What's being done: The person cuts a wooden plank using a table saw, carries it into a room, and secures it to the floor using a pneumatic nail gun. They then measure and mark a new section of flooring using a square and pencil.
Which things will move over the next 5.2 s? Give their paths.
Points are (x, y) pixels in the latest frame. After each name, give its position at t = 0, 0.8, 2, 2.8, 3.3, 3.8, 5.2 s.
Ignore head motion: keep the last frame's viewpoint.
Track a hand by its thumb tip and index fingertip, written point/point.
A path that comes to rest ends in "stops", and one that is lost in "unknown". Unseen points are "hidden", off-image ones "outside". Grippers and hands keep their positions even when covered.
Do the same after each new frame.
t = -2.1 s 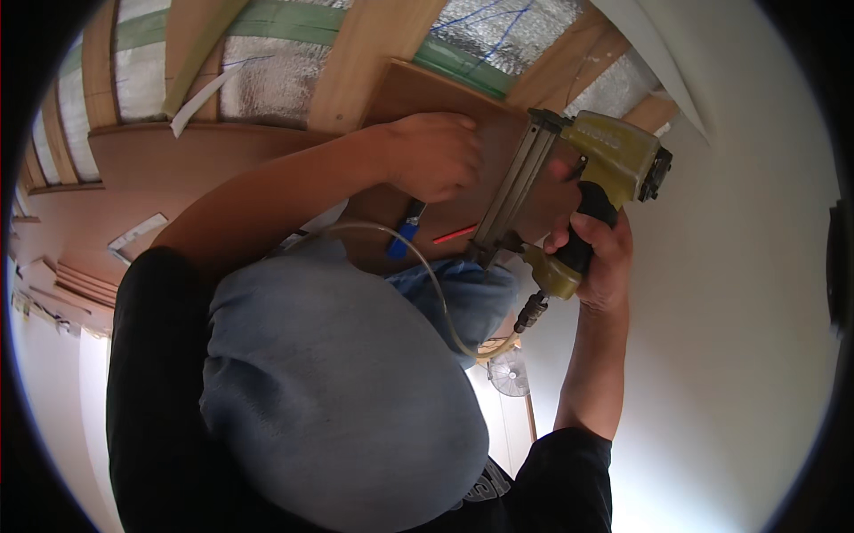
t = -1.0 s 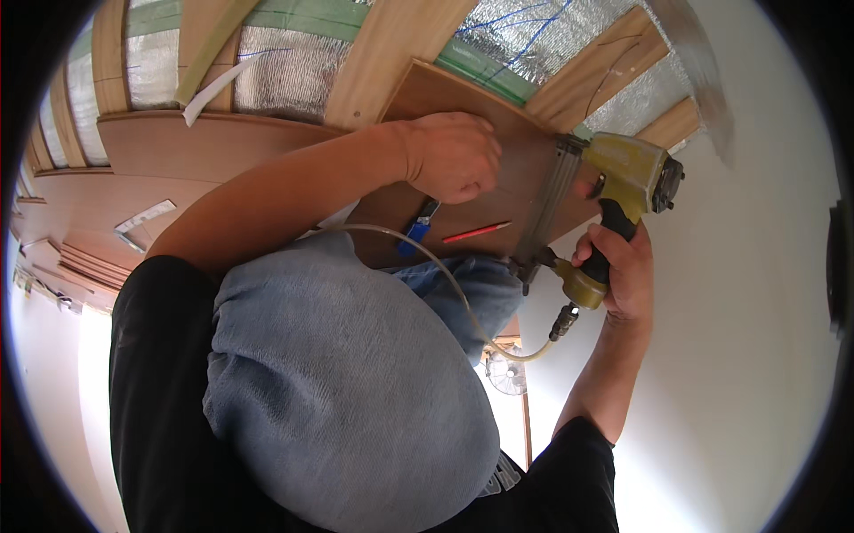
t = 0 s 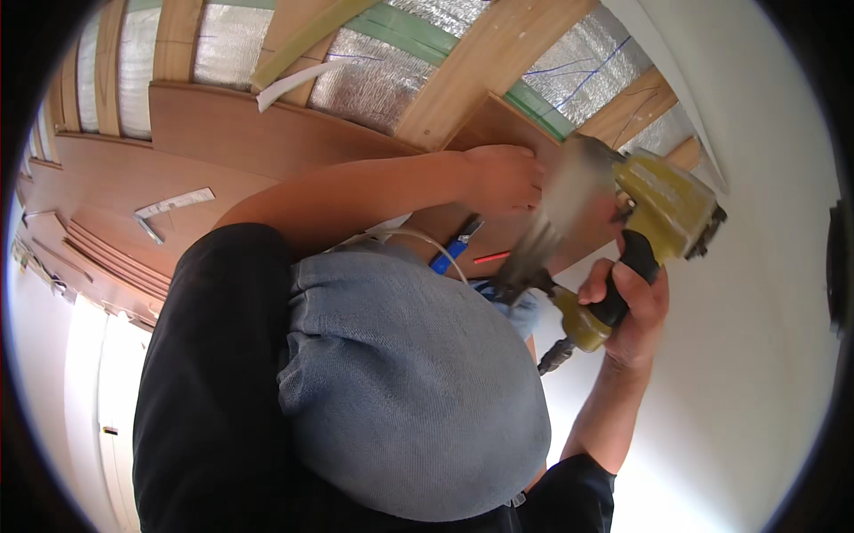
yellow pneumatic nail gun: (630, 229) (557, 153) (484, 173) (521, 151) (543, 152) (580, 347) (590, 357)
beige air hose: (427, 240) (387, 229) (430, 228) (447, 205) (462, 210) (294, 238) hidden
left hand: (515, 210)/(511, 205) (486, 204)/(523, 172) (201, 132)/(203, 126) (209, 134)/(209, 130) (218, 131)/(220, 126) (300, 128)/(303, 99) (576, 249)/(603, 264)
right hand: (618, 267)/(616, 222) (558, 171)/(549, 151) (503, 223)/(479, 178) (541, 200)/(518, 159) (559, 206)/(553, 172) (571, 376)/(591, 341) (558, 350)/(568, 343)

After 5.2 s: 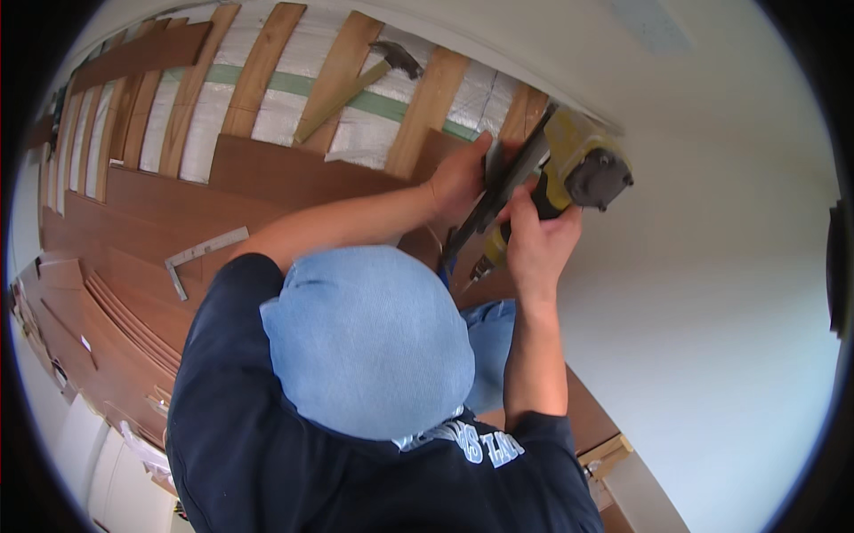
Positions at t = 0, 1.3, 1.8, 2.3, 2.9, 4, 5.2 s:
yellow pneumatic nail gun: (550, 180) (562, 220) (533, 256) (561, 234) (318, 208) (249, 223) (255, 251)
beige air hose: hidden (472, 314) (332, 363) (168, 403) (184, 338) (276, 376) (166, 418)
silver strip of nails: (491, 163) (403, 143) hidden hidden (150, 329) (172, 338) (212, 239)
left hand: (490, 132)/(531, 159) (409, 148)/(416, 146) (436, 170)/(438, 170) (421, 130)/(428, 132) (140, 315)/(151, 305) (213, 314)/(214, 302) (211, 239)/(207, 245)
right hand: (521, 187)/(528, 184) (563, 248)/(573, 237) (535, 283)/(542, 272) (565, 268)/(569, 236) (351, 210)/(354, 227) (249, 226)/(250, 233) (264, 251)/(267, 254)

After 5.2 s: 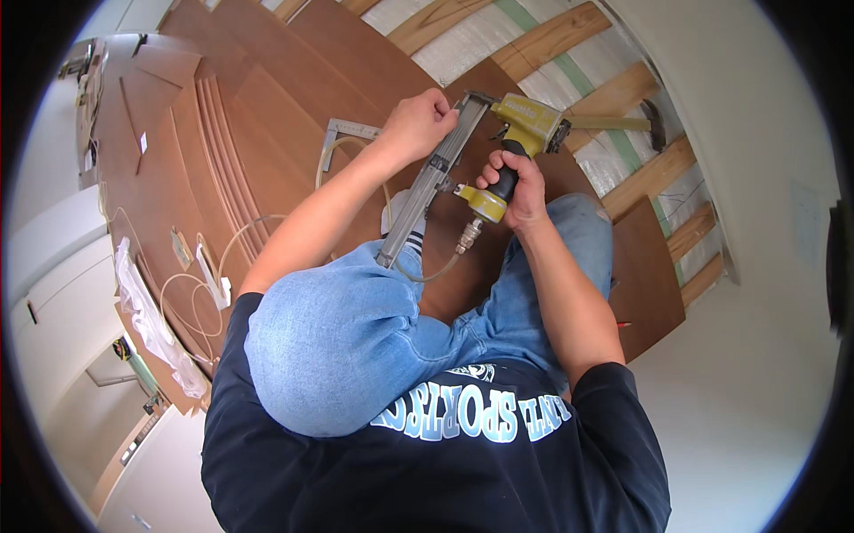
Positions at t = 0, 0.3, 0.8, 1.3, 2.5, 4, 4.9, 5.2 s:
yellow pneumatic nail gun: (496, 149) (489, 148) (478, 149) (474, 150) (469, 152) (500, 139) (531, 56) (531, 56)
beige air hose: (260, 220) (261, 215) (251, 213) (254, 217) (259, 221) (270, 223) (300, 121) (300, 121)
silver strip of nails: (454, 117) (446, 130) (444, 110) (438, 114) (437, 124) hidden hidden hidden
left hand: (456, 116)/(441, 118) (450, 134)/(432, 133) (438, 109)/(442, 94) (433, 111)/(436, 98) (427, 115)/(426, 108) (366, 116)/(382, 122) (369, 36)/(398, 26) (393, 46)/(421, 37)
right hand: (506, 155)/(503, 158) (496, 152)/(493, 160) (485, 156)/(483, 159) (481, 157)/(478, 163) (474, 160)/(475, 158) (512, 154)/(503, 163) (544, 62)/(534, 67) (428, 76)/(436, 76)

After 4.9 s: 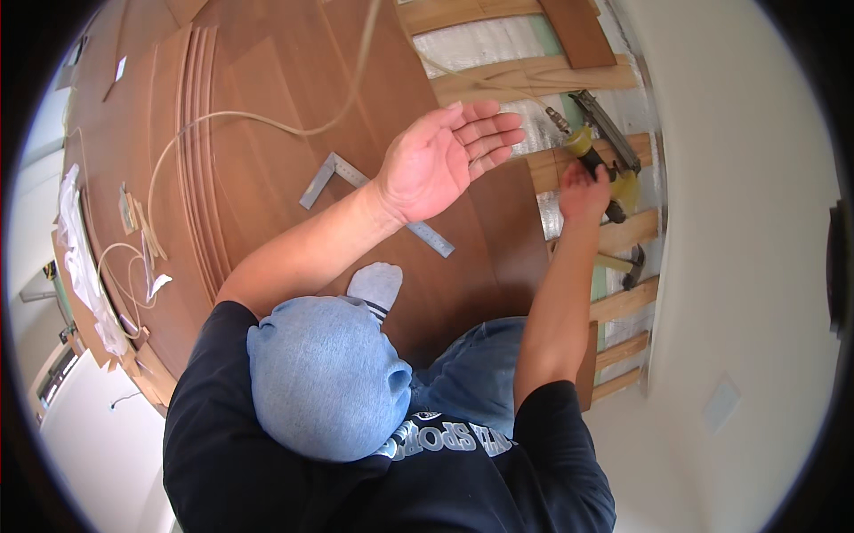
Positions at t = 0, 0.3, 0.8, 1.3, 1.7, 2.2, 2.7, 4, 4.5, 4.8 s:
left hand: (455, 104)/(499, 108) (479, 134)/(517, 138) (493, 240)/(517, 226) (534, 388)/(582, 360) outside unknown
right hand: (599, 165)/(587, 163) (497, 185)/(503, 181) (491, 223)/(488, 220) (525, 271)/(513, 260) (690, 431)/(687, 429) unknown

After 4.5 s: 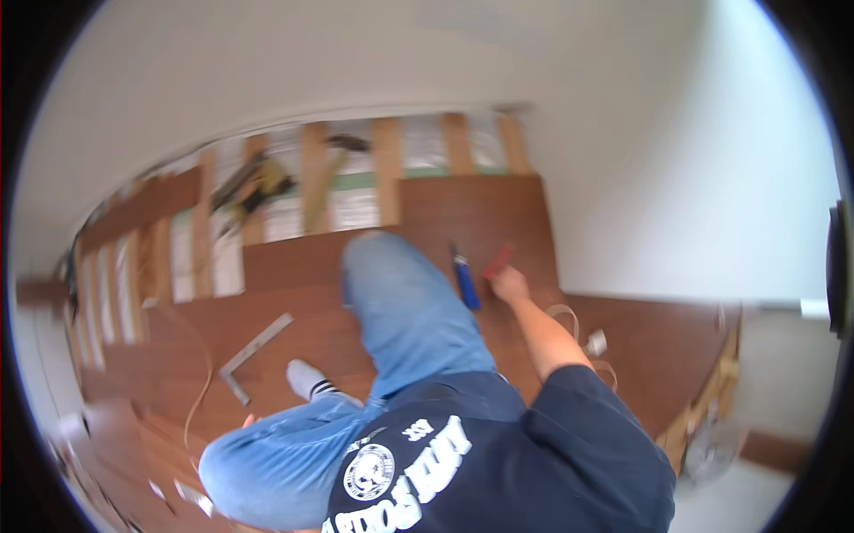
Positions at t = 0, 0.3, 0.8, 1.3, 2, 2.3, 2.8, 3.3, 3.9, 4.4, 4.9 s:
white charger with cable: (595, 342) (595, 342) (586, 349) (568, 332) (751, 283) hidden outside (445, 18) (447, 18) (427, 1) (459, 33)
left hand: (262, 433)/(258, 426) (219, 415)/(220, 402) (174, 292)/(186, 269) (411, 320)/(403, 296) (564, 414)/(562, 350) (596, 385)/(596, 342) (550, 375)/(538, 368) (392, 374)/(404, 322) (338, 225)/(363, 208) (321, 98)/(334, 90) (360, 170)/(375, 174)
right hand: (488, 275)/(493, 277) (523, 337)/(521, 338) (577, 338)/(577, 342) (559, 331)/(567, 334) (765, 338)/(737, 215) unknown

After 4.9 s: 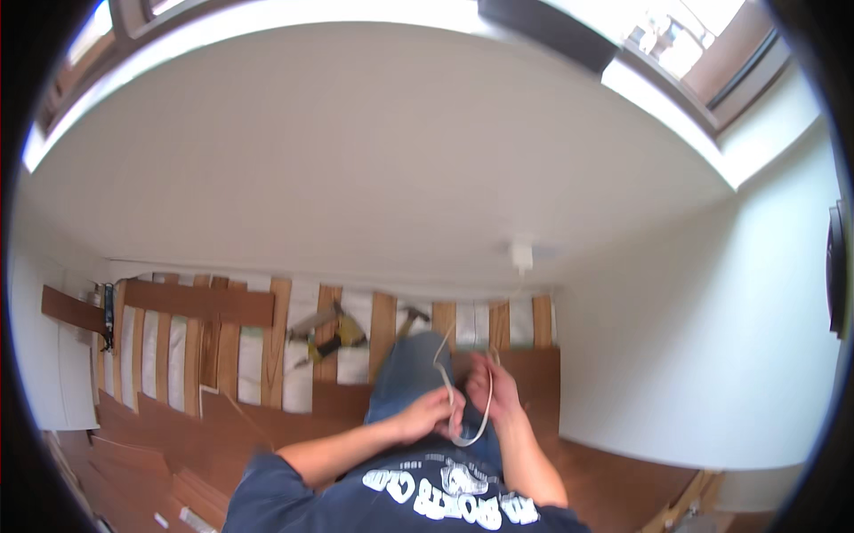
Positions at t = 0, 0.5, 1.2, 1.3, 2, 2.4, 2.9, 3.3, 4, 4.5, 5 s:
white charger with cable: (522, 255) (523, 256) (542, 249) (541, 248) (537, 245) (524, 258) (524, 258) (524, 258) (524, 258) hidden hidden
black and white portable speaker: (547, 29) (547, 29) (553, 49) (552, 50) (561, 58) (547, 37) hidden hidden hidden hidden hidden
red pencil: (518, 414) (518, 414) (518, 414) (518, 414) (518, 414) (518, 414) (518, 414) (471, 421) (358, 425) (321, 450) (327, 452)
left hand: (451, 403)/(459, 403) (493, 228)/(505, 213) (578, 4)/(563, 21) (579, 9)/(563, 24) (580, 10)/(569, 25) outside/(552, 0) (380, 199)/(397, 179) (303, 442)/(301, 433) outside outside (216, 457)/(210, 453)
right hand: (491, 358)/(476, 359) (585, 334)/(583, 328) (613, 108)/(596, 111) (613, 103)/(597, 103) (619, 120)/(617, 82) (568, 286)/(601, 259) (526, 426)/(512, 438) (528, 397)/(529, 397) (361, 430)/(353, 417) (320, 451)/(315, 446) (330, 453)/(317, 444)

